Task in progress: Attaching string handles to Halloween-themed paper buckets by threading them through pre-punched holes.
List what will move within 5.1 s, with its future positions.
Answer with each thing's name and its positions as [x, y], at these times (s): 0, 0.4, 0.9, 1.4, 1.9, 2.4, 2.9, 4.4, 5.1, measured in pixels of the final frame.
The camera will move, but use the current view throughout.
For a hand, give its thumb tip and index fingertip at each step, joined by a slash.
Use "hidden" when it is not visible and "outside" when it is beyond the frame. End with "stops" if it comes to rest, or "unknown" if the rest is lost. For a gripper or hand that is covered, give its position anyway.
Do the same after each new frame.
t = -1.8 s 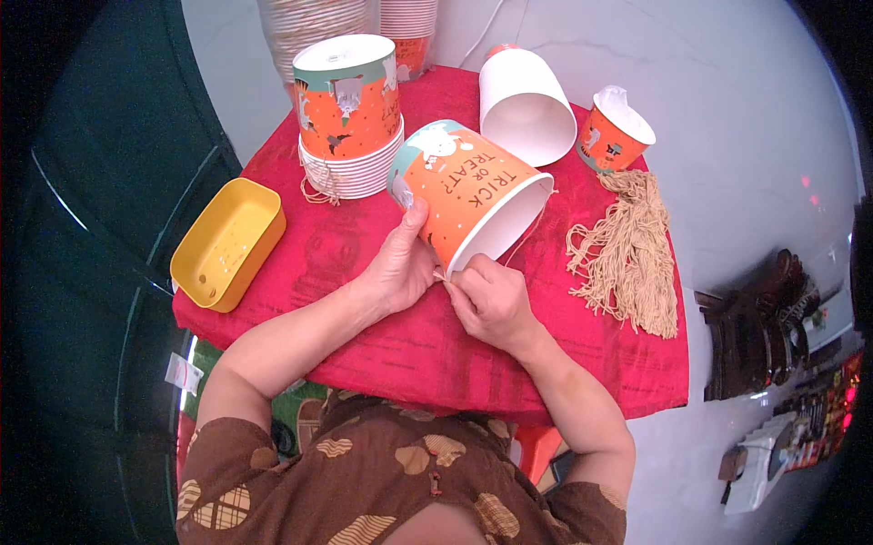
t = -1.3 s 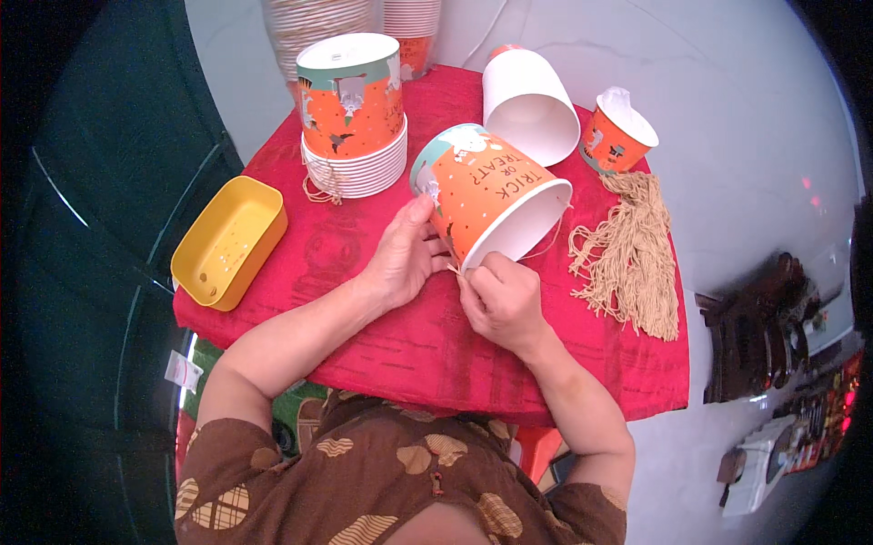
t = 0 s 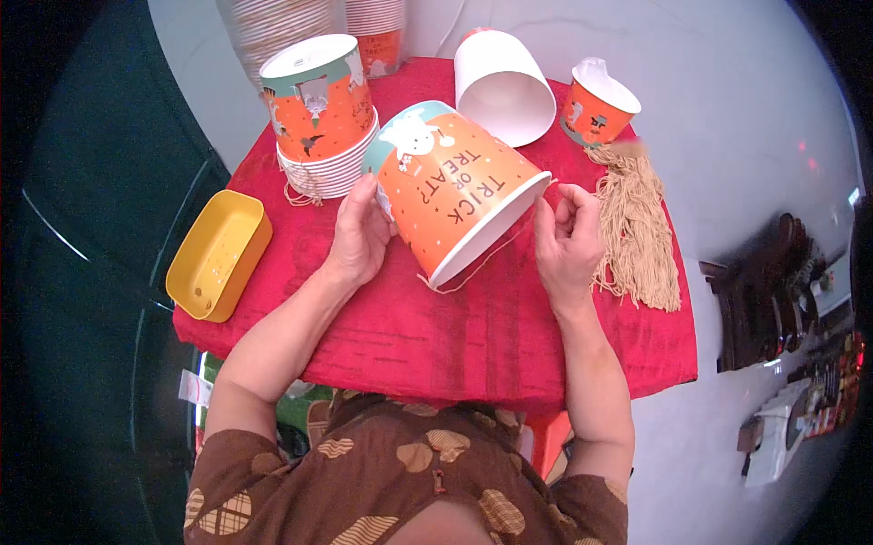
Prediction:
orange Halloween paper bucket: [454, 191] [460, 197] [451, 192] [455, 193] [442, 195] [440, 188] [427, 169] [454, 193] [457, 203]
tan string handle: [486, 262] [463, 288] [484, 287] [481, 288] [466, 292] [461, 276] [462, 261] [408, 268] [449, 291]
left hand: [365, 171]/[400, 160] [373, 178]/[404, 165] [360, 167]/[398, 159] [366, 163]/[408, 171] [369, 164]/[421, 173] [370, 166]/[419, 171] [382, 178]/[389, 162] [401, 222]/[410, 166] [424, 219]/[405, 165]
right hand: [539, 201]/[559, 191] [546, 197]/[560, 200] [547, 203]/[547, 203] [545, 205]/[543, 208] [527, 211]/[529, 214] [534, 203]/[524, 200] [497, 232]/[490, 228] [565, 193]/[521, 206] [521, 226]/[485, 216]

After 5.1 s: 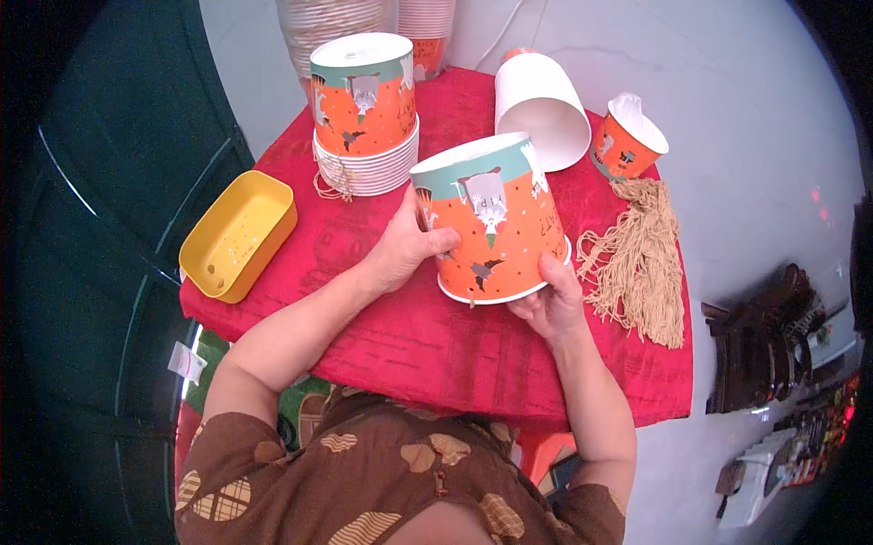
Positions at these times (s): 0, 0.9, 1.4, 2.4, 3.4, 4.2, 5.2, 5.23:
orange Halloween paper bucket: [491, 219] [311, 123] [237, 59] [353, 30] [366, 65] [369, 72] stops
tan string handle: [472, 304] [343, 253] [273, 171] [335, 170] stops
left hand: [460, 232]/[442, 174] [282, 164]/[246, 104] [193, 72]/[202, 60] [328, 29]/[309, 10] [356, 68]/[325, 32] [359, 78]/[329, 35] stops
right hand: [550, 250]/[516, 237] [567, 237]/[516, 260] [528, 255]/[493, 274] [513, 267]/[487, 285] stops

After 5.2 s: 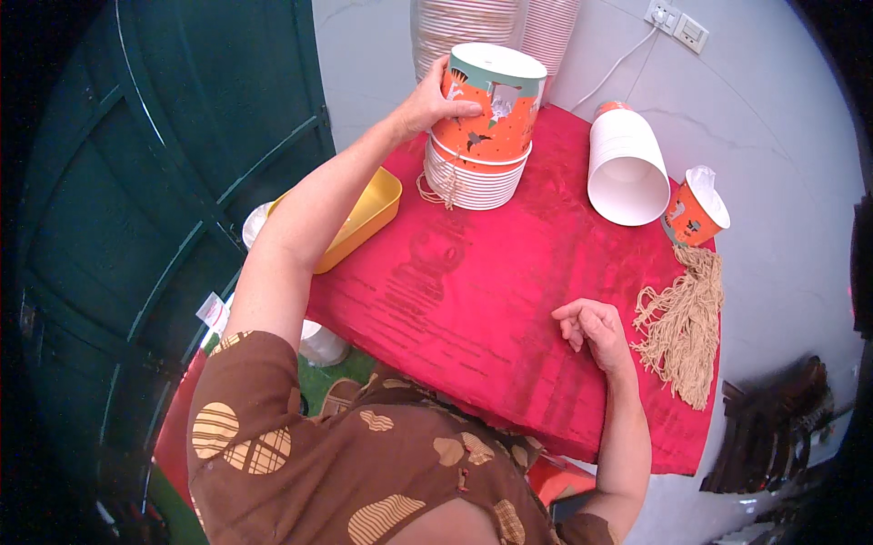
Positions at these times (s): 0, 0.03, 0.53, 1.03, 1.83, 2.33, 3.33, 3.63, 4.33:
orange Halloween paper bucket: [491, 105] [491, 105] [490, 108] [490, 108] [477, 111] [488, 124] [490, 136] [485, 127] [488, 124]
left hand: [482, 111]/[455, 58] [482, 111]/[455, 59] [481, 113]/[455, 60] [478, 114]/[454, 62] [523, 37]/[527, 21] [553, 89]/[535, 61] [550, 96]/[534, 59] [551, 98]/[535, 60] [534, 94]/[534, 76]
right hand: [582, 310]/[557, 317] [582, 310]/[557, 317] [582, 310]/[557, 318] [582, 311]/[557, 318] [581, 311]/[556, 319] [581, 312]/[556, 320] [580, 311]/[557, 319] [576, 311]/[555, 317] [549, 306]/[539, 318]

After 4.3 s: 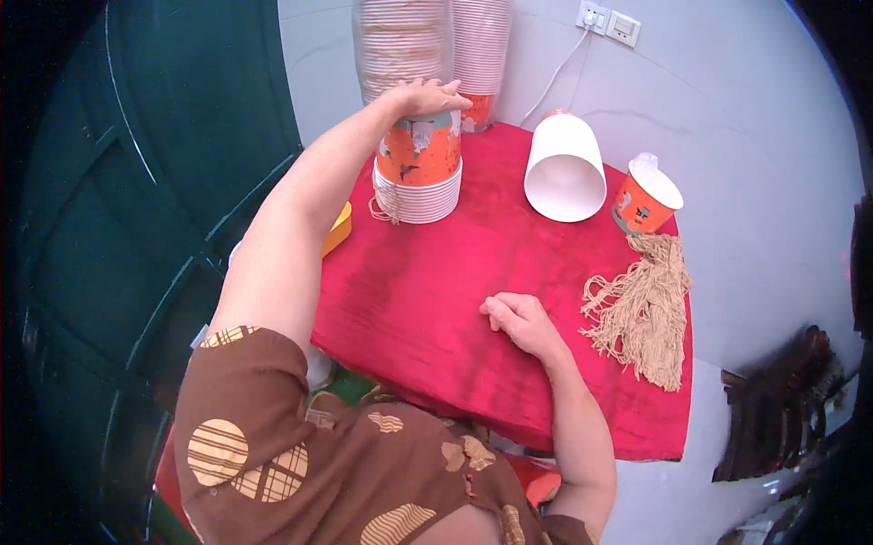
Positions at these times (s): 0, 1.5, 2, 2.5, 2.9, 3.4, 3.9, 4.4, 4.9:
orange Halloween paper bucket: [565, 187] [565, 187] [563, 193] [556, 213] [561, 212] [560, 216] [550, 202] [544, 204] [544, 208]
stack of nested white-rimmed paper buckets: [565, 146] [565, 146] [564, 150] [560, 163] [563, 163] [571, 159] stops
left hand: [462, 113]/[465, 97] [534, 184]/[518, 149] [526, 171]/[528, 149] [516, 192]/[513, 166] [515, 210]/[504, 206] [514, 215]/[509, 216] [503, 199]/[498, 201] [496, 201]/[495, 201] [496, 203]/[495, 201]
right hand: [488, 300]/[484, 315] [477, 316]/[481, 323] [478, 320]/[479, 323] [487, 309]/[486, 316] [591, 260]/[597, 258] [606, 250]/[611, 248] [705, 493]/[697, 488] outside [510, 538]/outside

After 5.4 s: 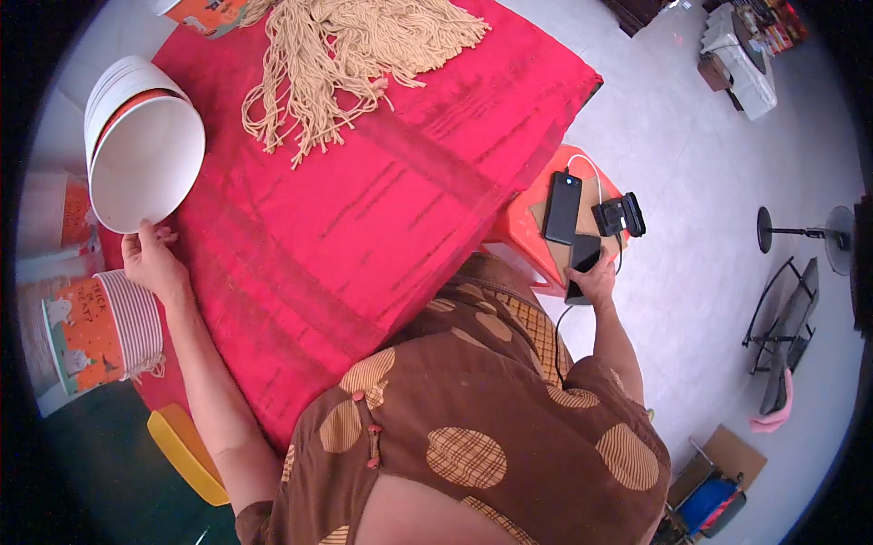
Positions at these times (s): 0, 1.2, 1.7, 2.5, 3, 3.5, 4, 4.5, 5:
orange Halloween paper bucket: [146, 162] [164, 155] [176, 150] [191, 130] [214, 164] [207, 226] [147, 287] [134, 245] [151, 219]
left hand: [144, 219]/[143, 218] [155, 208]/[161, 214] [168, 208]/[168, 206] [135, 238]/[134, 217] [83, 268]/[75, 240] [106, 271]/[109, 259] [89, 284]/[81, 262] [147, 266]/[66, 232] [161, 253]/[78, 211]
right hand: [567, 273]/[605, 249] [512, 22]/[489, 1] [225, 123]/[237, 100] [214, 104]/[210, 100] [216, 100]/[225, 108] [196, 126]/[205, 141] [129, 247]/[136, 237] [125, 222]/[131, 221] [121, 205]/[126, 211]

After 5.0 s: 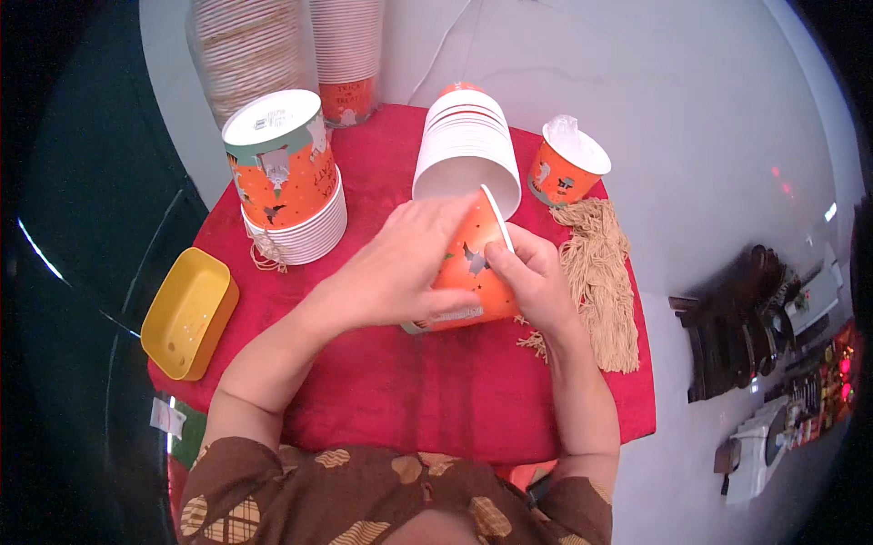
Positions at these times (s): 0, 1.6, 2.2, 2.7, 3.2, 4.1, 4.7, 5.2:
orange Halloween paper bucket: [467, 263] [413, 270] [433, 266] [423, 273] [431, 261] [423, 267] [429, 263] [430, 265]
left hand: [467, 297]/[472, 192] [357, 282]/[345, 293] [375, 304]/[361, 297] [359, 292]/[354, 290] [363, 285]/[352, 269] [415, 344]/[410, 331] stops
right hand: [490, 247]/[469, 238] [458, 324]/[452, 315] [473, 321]/[468, 317] [462, 326]/[460, 318] [454, 327]/[458, 312] [423, 353]/[432, 333] [417, 352]/[426, 335] [415, 353]/[424, 336]

